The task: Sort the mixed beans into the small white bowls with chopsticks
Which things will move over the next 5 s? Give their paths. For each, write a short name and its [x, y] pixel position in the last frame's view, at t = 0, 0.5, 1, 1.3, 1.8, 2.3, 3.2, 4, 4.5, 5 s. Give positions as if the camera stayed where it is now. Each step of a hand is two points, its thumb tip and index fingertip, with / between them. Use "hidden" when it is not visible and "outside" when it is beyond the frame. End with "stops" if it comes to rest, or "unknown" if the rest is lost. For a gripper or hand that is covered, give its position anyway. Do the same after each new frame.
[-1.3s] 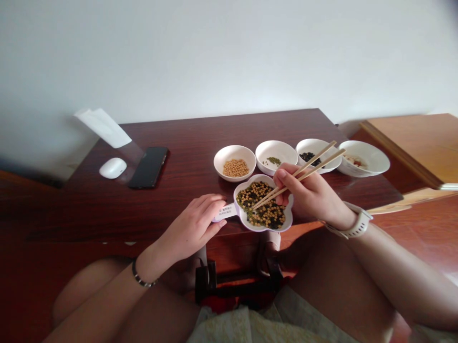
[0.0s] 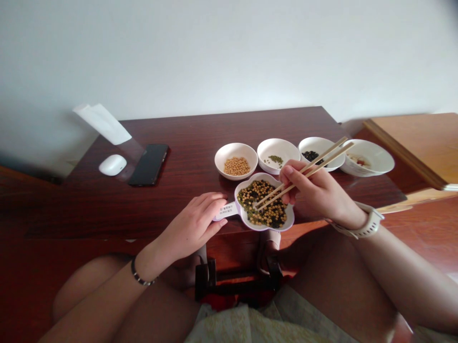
pair of wooden chopsticks: [303, 174] [305, 174] [305, 174] [304, 174] [303, 175] [302, 176] [313, 166] [304, 174] [361, 135] [366, 134]
green mung bean: hidden hidden hidden hidden hidden hidden hidden [257, 211] [282, 162] hidden
right hand: [283, 167]/[285, 186] [285, 167]/[285, 185] [284, 167]/[286, 186] [284, 167]/[286, 186] [282, 169]/[284, 187] [281, 171]/[282, 189] [296, 154]/[295, 174] [284, 165]/[286, 186] [340, 122]/[339, 141] [343, 119]/[336, 141]

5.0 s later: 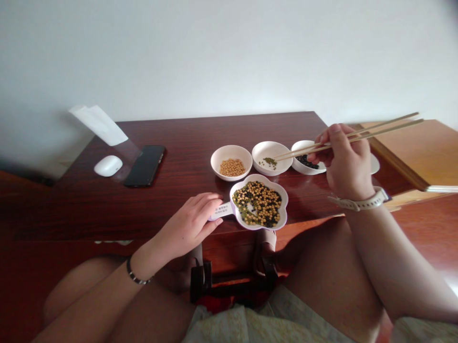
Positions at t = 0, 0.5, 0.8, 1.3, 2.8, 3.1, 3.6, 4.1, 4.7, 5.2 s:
pair of wooden chopsticks: [348, 138] [308, 160] [306, 160] [301, 164] [344, 141] [345, 142] [312, 157] [303, 162] stops
green mung bean: hidden hidden hidden [253, 193] [270, 163] hidden hidden hidden hidden hidden
right hand: [328, 125]/[322, 144] [295, 147]/[287, 168] [288, 151]/[285, 169] [285, 154]/[283, 172] [327, 126]/[320, 148] [331, 126]/[321, 145] [292, 147]/[287, 164] [283, 155]/[281, 170] stops

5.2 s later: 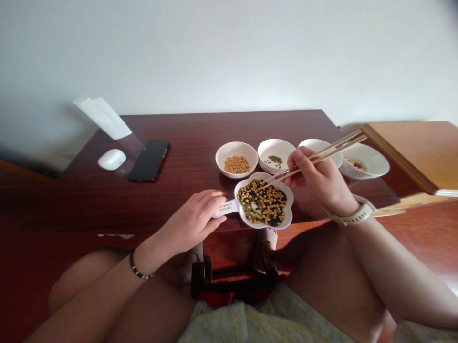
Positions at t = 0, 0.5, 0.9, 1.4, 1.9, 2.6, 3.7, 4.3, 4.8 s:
pair of wooden chopsticks: [311, 161] [310, 162] [322, 153] [322, 147] [322, 164] [323, 162] [395, 142] [336, 156] [311, 164]
yellow soybean: hidden [258, 188] [260, 180] [258, 159] hidden hidden hidden hidden hidden
black bean: hidden hidden hidden hidden hidden [264, 186] [322, 149] hidden hidden
right hand: [293, 152]/[291, 169] [292, 153]/[290, 169] [310, 136]/[303, 158] [315, 127]/[304, 149] [304, 152]/[299, 171] [307, 151]/[302, 169] [387, 127]/[389, 142] [327, 139]/[324, 157] [294, 154]/[293, 171]

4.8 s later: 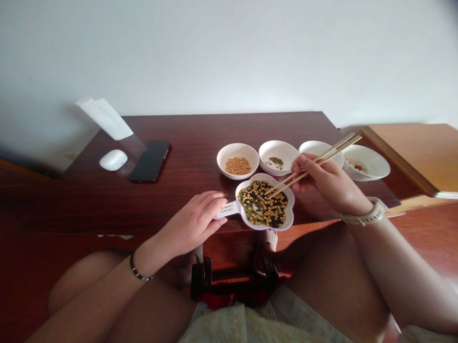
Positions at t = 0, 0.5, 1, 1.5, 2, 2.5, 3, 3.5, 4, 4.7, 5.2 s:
pair of wooden chopsticks: [313, 166] [312, 167] [311, 167] [310, 169] [308, 171] [311, 169] [309, 170] [309, 170] [310, 169] [313, 168] [348, 153]
black bean: hidden hidden hidden hidden hidden hidden hidden hidden hidden [264, 199] [278, 181]
right hand: [296, 156]/[295, 173] [295, 158]/[295, 175] [294, 158]/[294, 176] [293, 159]/[291, 177] [290, 160]/[290, 179] [292, 160]/[293, 177] [292, 160]/[291, 178] [292, 160]/[291, 178] [293, 160]/[293, 177] [295, 159]/[295, 178] [334, 139]/[331, 157]

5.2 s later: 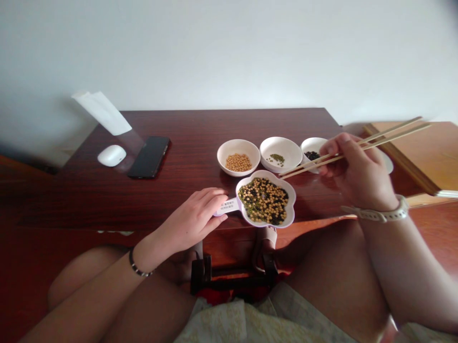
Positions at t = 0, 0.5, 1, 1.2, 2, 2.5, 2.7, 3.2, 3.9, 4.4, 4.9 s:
pair of wooden chopsticks: [354, 149] [389, 144] [343, 154] [324, 160] [318, 164] stops
right hand: [339, 134]/[335, 153] [394, 129]/[374, 143] [326, 142]/[320, 161] [308, 149]/[303, 166] [298, 154]/[296, 171] stops

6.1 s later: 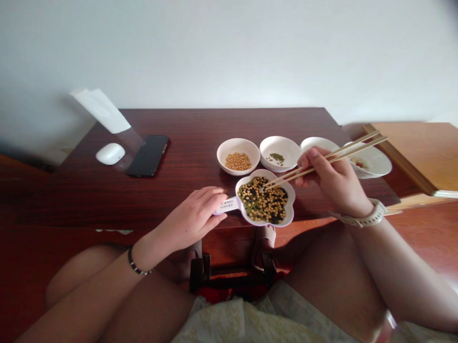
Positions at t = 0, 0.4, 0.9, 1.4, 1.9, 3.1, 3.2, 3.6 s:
pair of wooden chopsticks: [323, 161] [383, 142] [388, 147] [323, 162] [317, 163] [317, 164] [318, 163] [321, 162]
black bean: [263, 188] [314, 148] hidden hidden hidden hidden hidden hidden
right hand: [310, 149]/[304, 168] [394, 127]/[384, 141] [395, 132]/[384, 145] [310, 148]/[304, 167] [299, 152]/[296, 169] [298, 154]/[295, 172] [299, 154]/[296, 171] [306, 150]/[301, 169]

